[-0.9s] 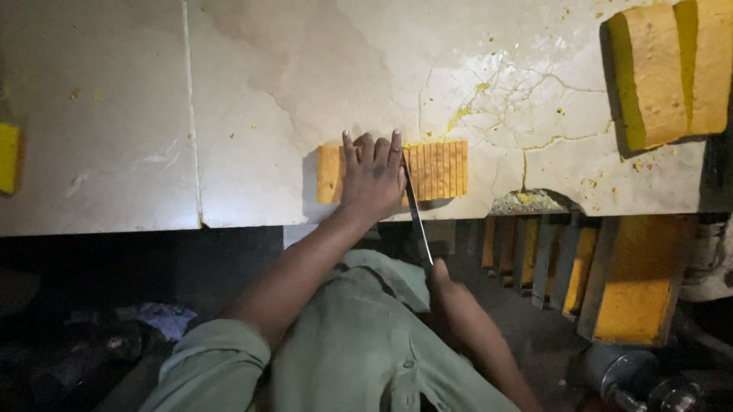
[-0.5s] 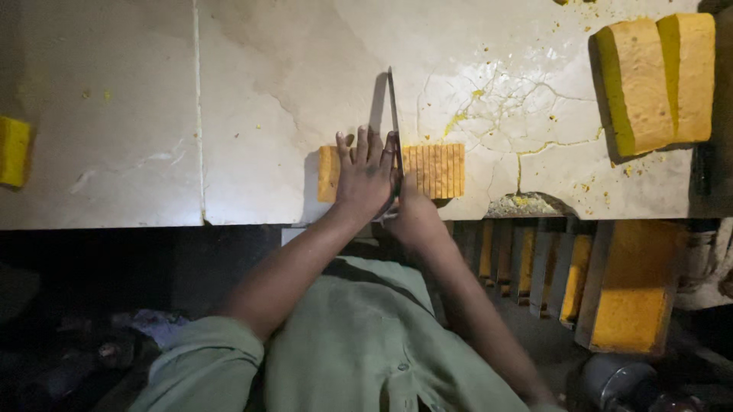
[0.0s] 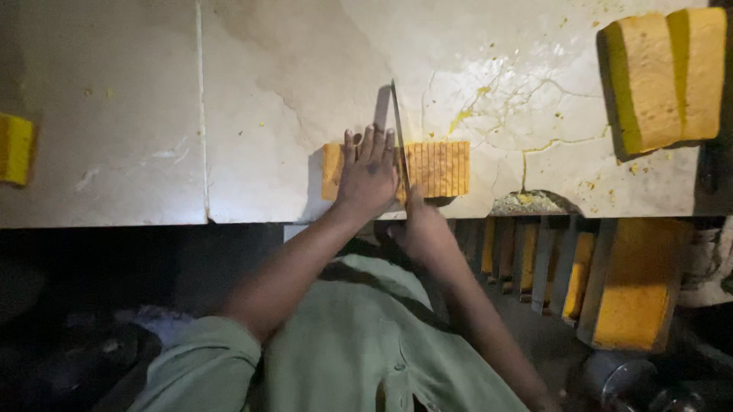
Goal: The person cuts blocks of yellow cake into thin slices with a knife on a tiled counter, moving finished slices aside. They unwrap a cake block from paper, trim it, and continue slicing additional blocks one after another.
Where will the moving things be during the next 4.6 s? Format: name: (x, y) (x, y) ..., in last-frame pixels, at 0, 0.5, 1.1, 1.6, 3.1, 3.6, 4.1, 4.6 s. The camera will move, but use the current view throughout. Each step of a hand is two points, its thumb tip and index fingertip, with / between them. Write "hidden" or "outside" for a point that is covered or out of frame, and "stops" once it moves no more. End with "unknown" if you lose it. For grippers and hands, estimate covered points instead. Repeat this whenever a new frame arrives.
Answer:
long knife: (403, 158) (400, 199) (397, 201) (404, 219) (382, 198) (387, 217) (365, 143) (370, 152)
left hand: (397, 167)/(389, 127) (392, 169)/(384, 132) (388, 171)/(381, 132) (384, 171)/(377, 131) (370, 166)/(363, 128) (368, 168)/(364, 131) (362, 167)/(357, 129) (357, 168)/(354, 129)
right hand: (393, 230)/(414, 194) (408, 247)/(418, 242) (405, 269)/(418, 238) (392, 278)/(409, 257) (388, 256)/(398, 233) (381, 288)/(398, 240) (362, 223)/(380, 192) (362, 221)/(380, 193)

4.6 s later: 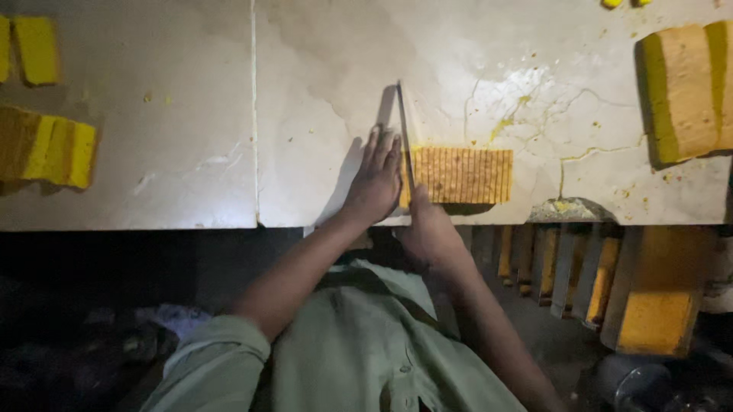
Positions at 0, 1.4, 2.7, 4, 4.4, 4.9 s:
long knife: (408, 158) (393, 138) (393, 151) (440, 169) (537, 187) (456, 111)
sliced yellow cake block: (442, 176) (442, 176) (442, 176) (442, 176) (442, 176) (400, 165)
small yellow cake end piece: hidden hidden hidden (351, 163) (340, 63) hidden
left hand: (398, 174)/(397, 136) (388, 171)/(386, 131) (375, 173)/(368, 135) (360, 187)/(355, 153) (356, 65)/(317, 27) (365, 204)/(350, 171)
right hand: (400, 226)/(417, 198) (389, 220)/(405, 192) (380, 229)/(397, 210) (417, 246)/(434, 225) (508, 244)/(521, 237) (464, 173)/(471, 165)

